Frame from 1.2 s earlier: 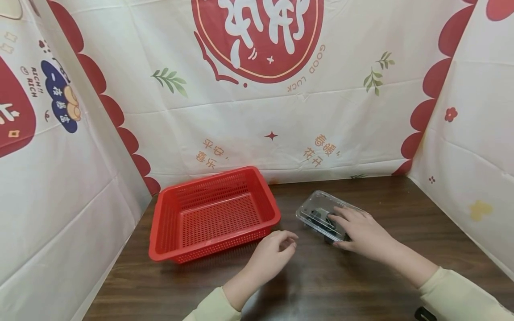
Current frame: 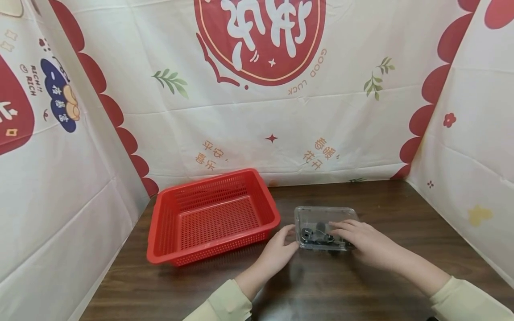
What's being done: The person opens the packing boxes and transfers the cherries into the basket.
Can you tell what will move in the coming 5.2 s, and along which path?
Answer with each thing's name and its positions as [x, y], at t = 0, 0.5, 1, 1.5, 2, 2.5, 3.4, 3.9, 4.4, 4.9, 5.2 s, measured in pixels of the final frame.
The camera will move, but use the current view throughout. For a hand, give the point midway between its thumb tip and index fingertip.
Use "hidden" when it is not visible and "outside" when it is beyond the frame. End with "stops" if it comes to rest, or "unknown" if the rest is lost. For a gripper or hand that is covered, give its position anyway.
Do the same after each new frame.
left hand: [306, 234] [308, 236] [306, 236] [302, 236] [302, 237] [305, 240] [321, 256] [300, 240] [292, 233] [295, 233] [299, 238]
right hand: [350, 240] [338, 243] [331, 239] [327, 236] [323, 236] [318, 237] [319, 240] [323, 245] [331, 249] [341, 250] [346, 249]

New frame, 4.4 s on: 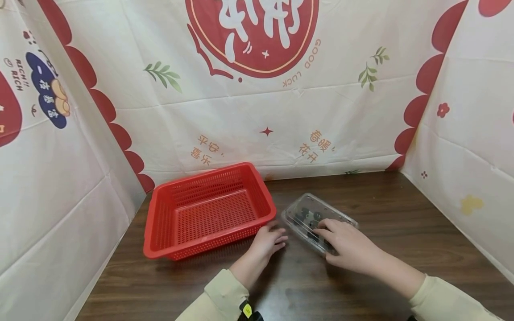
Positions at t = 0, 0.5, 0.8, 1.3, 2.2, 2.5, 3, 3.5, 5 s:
left hand: [288, 226] [291, 226] [295, 231] [300, 235] [306, 242] stops
right hand: [327, 241] [336, 241] [341, 240] [344, 236] [315, 237] [309, 241] [311, 241] [309, 242] [308, 232]

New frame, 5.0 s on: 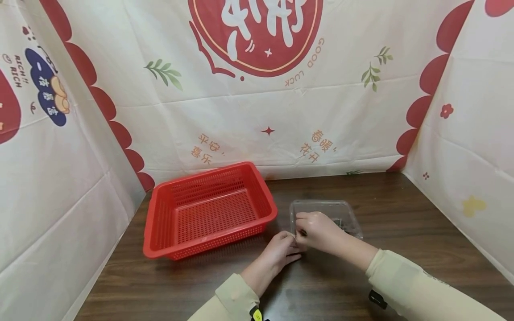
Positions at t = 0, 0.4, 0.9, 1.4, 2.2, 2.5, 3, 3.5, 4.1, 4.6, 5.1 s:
clear plastic clamshell box: [325, 221] [324, 221] [322, 220] [319, 222] [313, 223] [311, 223] [312, 224] [312, 225] [313, 226] [317, 225] [316, 221]
left hand: [305, 240] [305, 237] [300, 227] [298, 224] [296, 226] [294, 227] [293, 228] [293, 228] [296, 232] stops
right hand: [310, 233] [310, 233] [306, 235] [317, 233] [339, 237] [346, 240] [356, 240] [356, 243] [358, 239] [366, 225] [358, 205]

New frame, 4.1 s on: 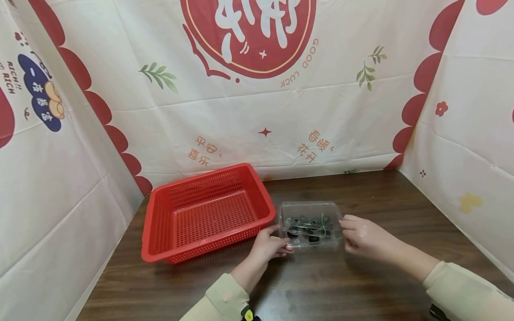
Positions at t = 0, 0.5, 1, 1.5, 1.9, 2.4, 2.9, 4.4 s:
clear plastic clamshell box: [311, 226] [315, 225] [314, 222] [312, 216] stops
left hand: [294, 233] [295, 233] [295, 232] [293, 230] [292, 229] [293, 229] [293, 229] [284, 238]
right hand: [356, 238] [363, 224] [355, 204] [350, 187] [348, 186] [345, 195] [340, 201] [332, 220]

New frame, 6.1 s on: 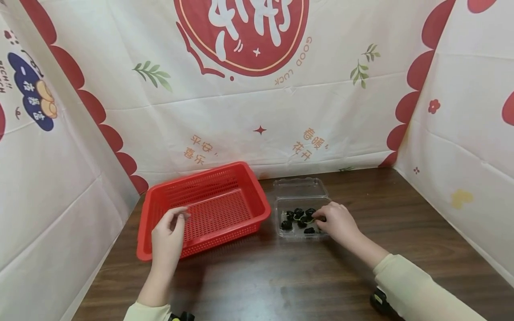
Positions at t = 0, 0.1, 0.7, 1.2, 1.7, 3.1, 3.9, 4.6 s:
red plastic basket: [205, 210] [205, 210] [205, 210] [205, 212] [209, 212] [257, 202] [266, 200] [270, 198]
pair of dark cherries on stems: hidden hidden hidden hidden hidden hidden [357, 219] [343, 193]
left hand: [193, 211] [189, 211] [172, 207] [161, 209] [161, 212] [205, 198] [215, 194] [219, 192]
right hand: [323, 220] [323, 220] [325, 220] [326, 219] [326, 219] [363, 218] [366, 210] [357, 186]

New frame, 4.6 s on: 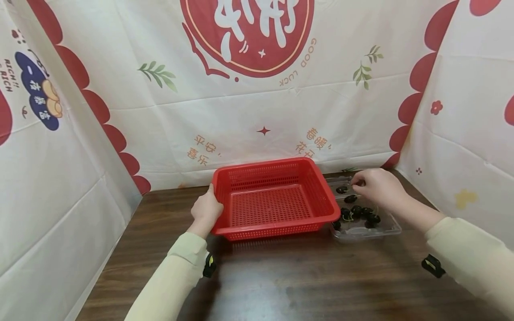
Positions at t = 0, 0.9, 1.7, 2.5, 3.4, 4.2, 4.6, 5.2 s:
pair of dark cherries on stems: [347, 193] [314, 176] [300, 176] [298, 185] [301, 197] [307, 195] [306, 197] [306, 199]
right hand: [361, 186] [327, 168] [318, 171] [314, 182] [314, 188] stops

